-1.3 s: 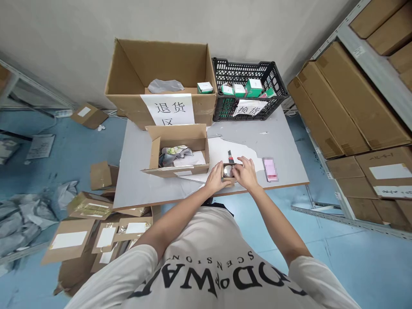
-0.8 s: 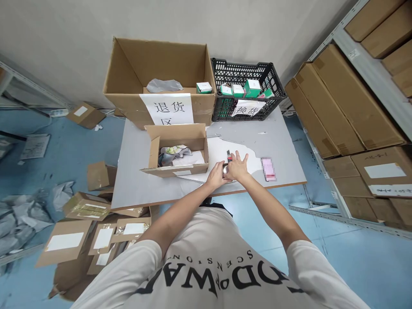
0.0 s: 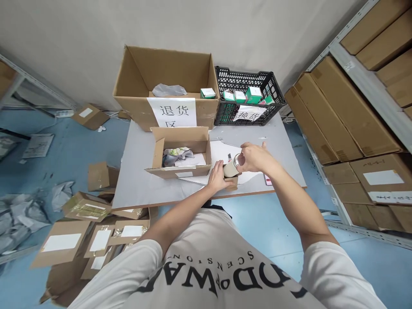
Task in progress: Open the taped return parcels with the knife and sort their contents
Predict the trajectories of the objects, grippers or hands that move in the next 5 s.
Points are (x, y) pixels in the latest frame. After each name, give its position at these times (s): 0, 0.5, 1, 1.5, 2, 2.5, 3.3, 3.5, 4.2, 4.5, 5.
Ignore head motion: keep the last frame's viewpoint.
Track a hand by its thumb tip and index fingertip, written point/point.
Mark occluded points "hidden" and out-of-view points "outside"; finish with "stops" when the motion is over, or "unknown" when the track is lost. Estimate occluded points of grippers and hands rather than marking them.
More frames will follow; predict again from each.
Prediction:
cream thermos bottle: (234, 167) (243, 152) (218, 146) (220, 157) (223, 160) (220, 165) (223, 158) (224, 159) (243, 150) (242, 162) (233, 170)
left hand: (234, 184)/(224, 160) (247, 175)/(232, 145) (212, 155)/(228, 151) (211, 161)/(218, 156) (218, 173)/(218, 159) (209, 171)/(228, 171) (210, 175)/(217, 170) (211, 176)/(219, 171) (226, 188)/(217, 166) (230, 192)/(221, 163) (226, 188)/(222, 164)
right hand: (239, 169)/(243, 161) (247, 148)/(257, 143) unknown

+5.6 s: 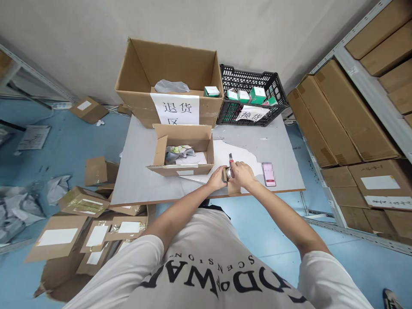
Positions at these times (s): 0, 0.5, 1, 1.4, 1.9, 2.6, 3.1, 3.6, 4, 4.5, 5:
right hand: (232, 179)/(231, 168) (229, 178)/(230, 168) (232, 178)/(232, 173) (235, 176)/(232, 173) (236, 175)/(231, 175) (234, 175)/(230, 175) (244, 177)/(238, 174) (241, 176)/(235, 174) (241, 176)/(239, 173) (239, 174)/(233, 177) (240, 176)/(235, 177)

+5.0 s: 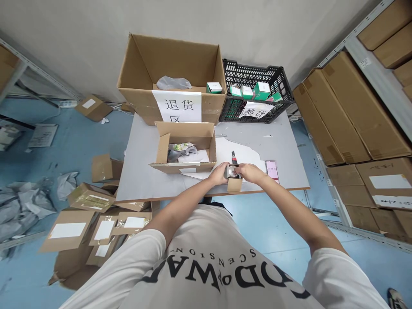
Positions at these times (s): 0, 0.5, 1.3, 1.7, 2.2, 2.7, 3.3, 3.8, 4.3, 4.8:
green and white product box: (232, 175) (232, 175) (233, 175) (235, 172) (235, 172) (233, 172) (233, 171) (244, 155) (305, 77) (281, 85)
left hand: (230, 180)/(232, 166) (230, 181)/(232, 165) (225, 182)/(230, 168) (231, 180)/(233, 171) (233, 176)/(232, 170) (234, 182)/(229, 163) (231, 181)/(231, 162) (226, 180)/(228, 156) (201, 149)/(193, 135) (198, 150)/(190, 138)
right hand: (243, 174)/(238, 175) (242, 176)/(239, 178) (241, 183)/(240, 171) (241, 181)/(239, 171) (241, 166)/(236, 164) (235, 166)/(233, 164) (236, 181)/(233, 167) (250, 154)/(251, 142) (311, 69)/(330, 62) (282, 80)/(293, 79)

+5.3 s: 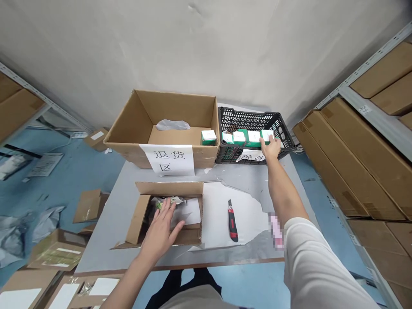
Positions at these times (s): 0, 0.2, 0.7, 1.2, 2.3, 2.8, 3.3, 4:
open cardboard parcel with packing paper: (169, 217) (169, 217) (169, 217) (170, 215) (88, 224) outside (73, 190) (83, 203)
left hand: (182, 222)/(177, 203) (182, 223)/(178, 204) (182, 226)/(178, 207) (154, 219)/(136, 201) (22, 268)/(33, 255) outside (73, 201)/(72, 195) (50, 202)/(67, 199)
right hand: (261, 140)/(270, 137) (261, 141)/(269, 137) (268, 145)/(278, 137) (214, 203)/(224, 180) (130, 211)/(134, 207) (88, 208)/(101, 193) (180, 258)/(181, 243) (173, 261)/(177, 243)

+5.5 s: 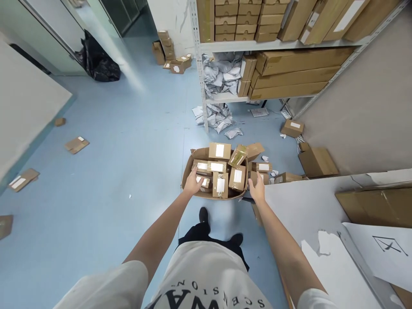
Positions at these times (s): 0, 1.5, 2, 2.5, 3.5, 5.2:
yellow-taped cardboard parcel: (238, 156) hidden hidden (249, 146) (357, 266) (344, 285)

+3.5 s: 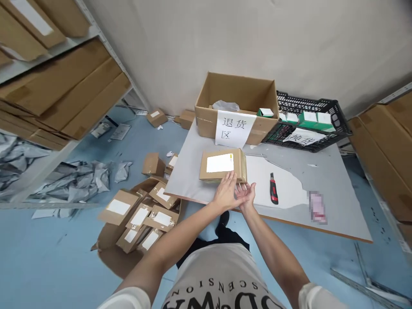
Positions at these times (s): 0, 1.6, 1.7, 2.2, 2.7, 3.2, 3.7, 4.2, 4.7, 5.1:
yellow-taped cardboard parcel: (223, 166) (235, 175) (235, 175) (234, 174) (236, 169) (234, 177) (234, 176) (235, 175) (235, 174) (240, 173)
left hand: (249, 200)/(238, 174) (208, 166)/(211, 167) (210, 166)/(214, 167) (213, 166)/(220, 168) (218, 173)/(219, 163) (221, 163)/(221, 169) (220, 164)/(221, 172) (217, 171)/(219, 170) (218, 175)/(217, 169) (221, 175)/(223, 174)

